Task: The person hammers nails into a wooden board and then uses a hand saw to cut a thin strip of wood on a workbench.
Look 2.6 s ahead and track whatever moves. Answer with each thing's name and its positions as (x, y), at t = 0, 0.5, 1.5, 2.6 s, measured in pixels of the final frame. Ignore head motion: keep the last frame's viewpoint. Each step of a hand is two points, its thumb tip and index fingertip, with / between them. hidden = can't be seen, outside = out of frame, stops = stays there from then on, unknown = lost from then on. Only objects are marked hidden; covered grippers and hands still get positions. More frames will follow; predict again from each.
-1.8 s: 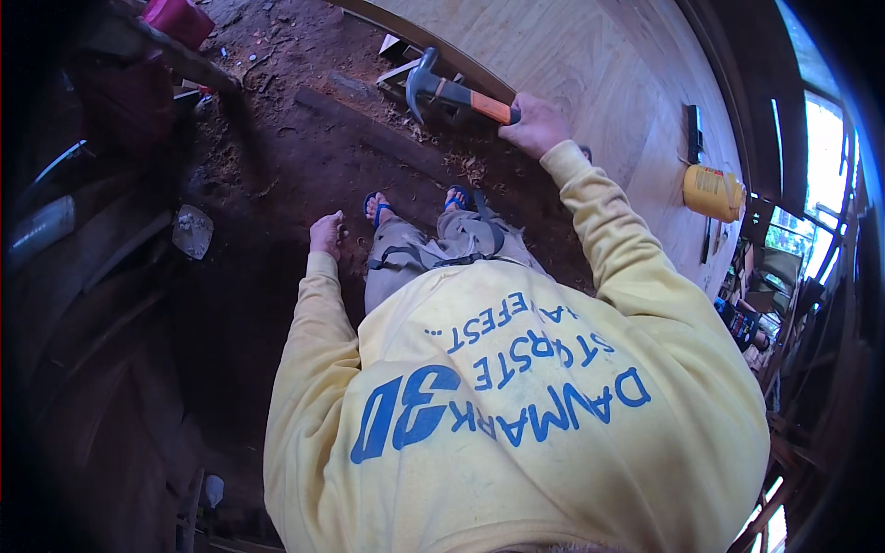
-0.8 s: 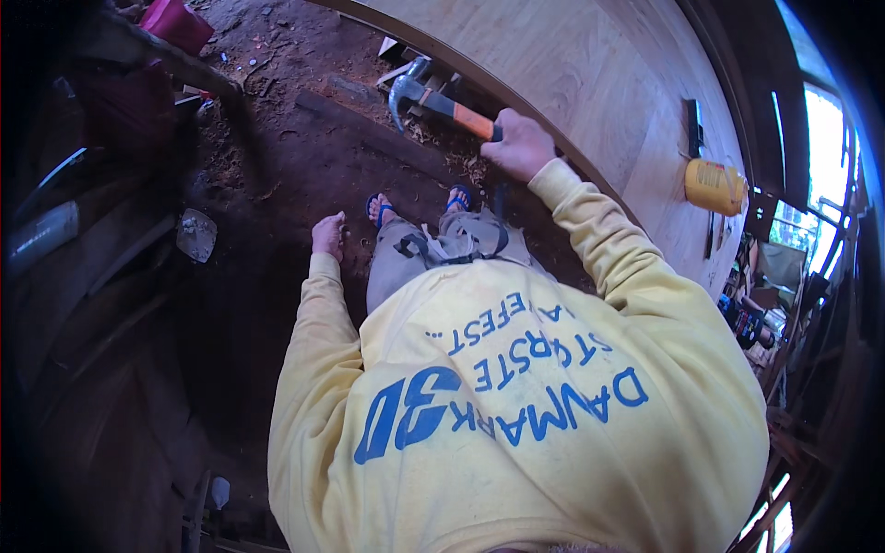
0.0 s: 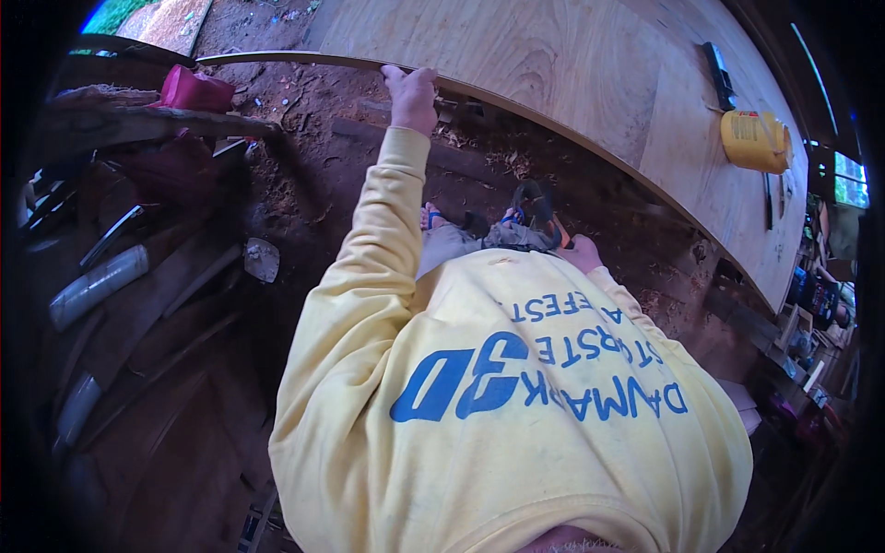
claw hammer with orange and black handle: (552, 224) (553, 231) (559, 292) (727, 215)
left hand: (432, 71)/(407, 62) (430, 81)/(434, 83) (583, 101)/(588, 69) (687, 152)/(686, 128)
right hand: (553, 248)/(565, 247) (555, 251)/(565, 250) (555, 295)/(551, 305) (715, 215)/(713, 222)

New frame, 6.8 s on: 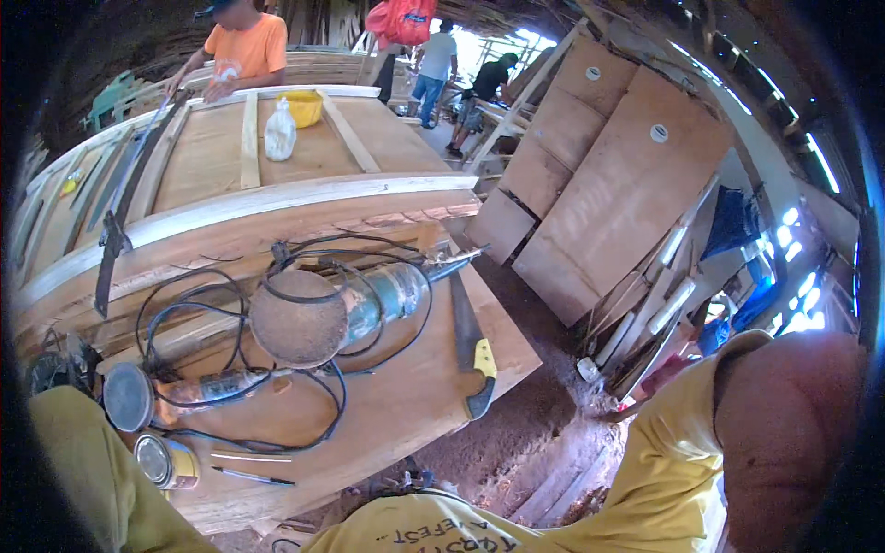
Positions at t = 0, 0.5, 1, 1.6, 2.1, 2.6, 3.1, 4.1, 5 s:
hand saw with yellow and black handle: (472, 339) (472, 339) (472, 339) (472, 339) (472, 339) (477, 340) (490, 343) (493, 351) (602, 450)
right hand: (824, 425)/(837, 311) (789, 368)/(781, 244) (452, 385)/(466, 370) (447, 398)/(461, 381) (464, 398)/(484, 376) (475, 403)/(501, 381) (495, 391)/(510, 384) (508, 404)/(511, 406) (585, 470)/(583, 471)

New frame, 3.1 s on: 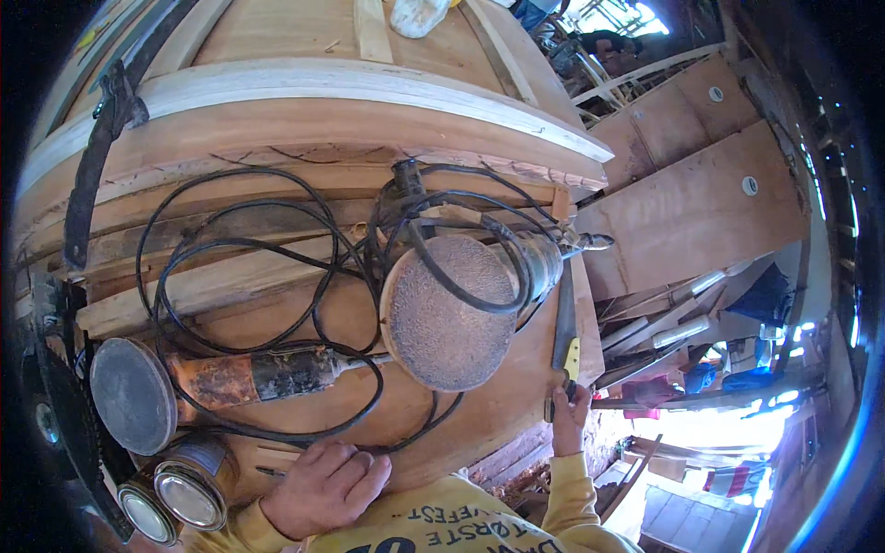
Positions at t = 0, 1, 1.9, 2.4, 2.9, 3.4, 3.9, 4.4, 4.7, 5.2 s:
hand saw with yellow and black handle: (567, 336) (577, 352) (600, 454) (610, 474) (638, 460) (666, 473) (660, 493) (657, 494) (660, 483) (665, 470)
left hand: (365, 485)/(385, 459) (373, 462)/(385, 444) (611, 439)/(618, 433) (624, 424)/(628, 422) (651, 391)/(651, 389) (649, 412)/(649, 410) (650, 444)/(654, 446) (638, 470)/(637, 472) (644, 469)/(641, 470) (654, 463)/(651, 465)
right hand: (557, 386)/(570, 381) (571, 408)/(571, 410) (582, 468)/(579, 467) (587, 484)/(587, 486) (621, 465)/(617, 467) (650, 476)/(645, 478) (646, 496)/(641, 497) (650, 488)/(646, 489) (659, 472)/(656, 472) (666, 457)/(662, 459)

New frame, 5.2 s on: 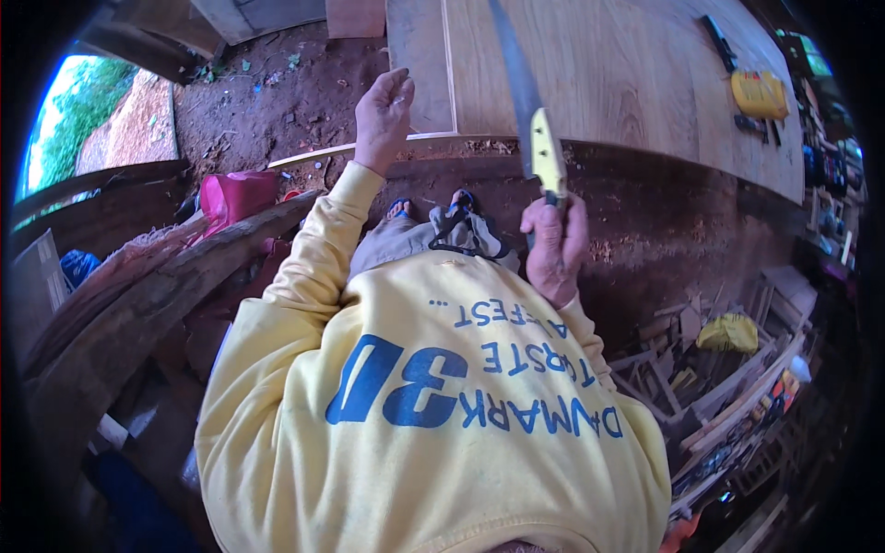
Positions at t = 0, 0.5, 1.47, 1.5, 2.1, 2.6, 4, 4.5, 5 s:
hand saw with yellow and black handle: (532, 111) (473, 174) (460, 146) (459, 155) (467, 193) (465, 171) (461, 138) (458, 129) (461, 163)
left hand: (413, 85)/(412, 75) (446, 128)/(438, 125) (445, 128)/(436, 122) (444, 127)/(435, 121) (417, 142)/(398, 126) (418, 140)/(398, 133) (417, 139)/(400, 129) (417, 137)/(406, 125) (414, 141)/(395, 134)
right hand: (546, 204)/(544, 193) (487, 261)/(479, 248) (460, 219)/(466, 226) (459, 234)/(467, 237) (466, 261)/(471, 260) (469, 232)/(474, 234) (460, 196)/(472, 201) (464, 208)/(470, 215) (468, 230)/(471, 230)

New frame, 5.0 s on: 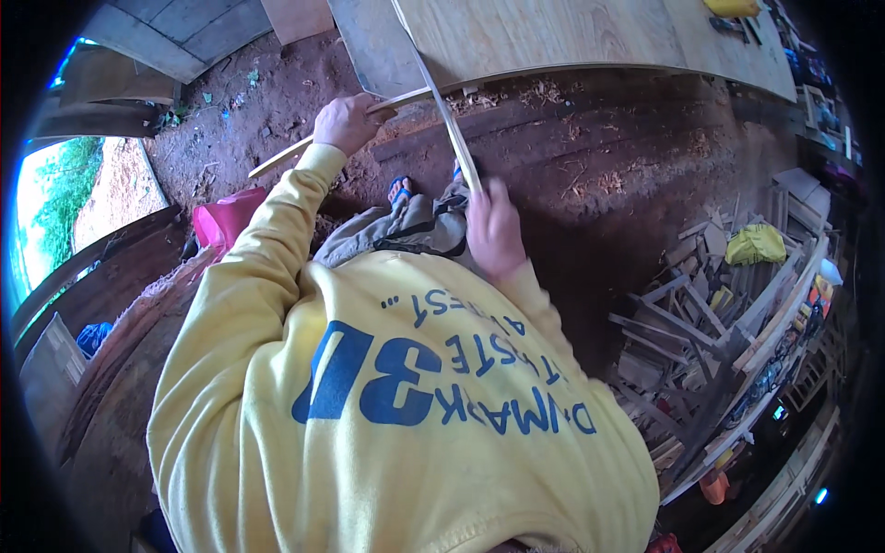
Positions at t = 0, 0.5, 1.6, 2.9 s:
hand saw with yellow and black handle: (447, 116) (463, 153) (438, 87) (452, 125)
right hand: (473, 183)/(476, 182) (482, 223)/(483, 216) (467, 160)/(471, 168) (472, 193)/(481, 189)

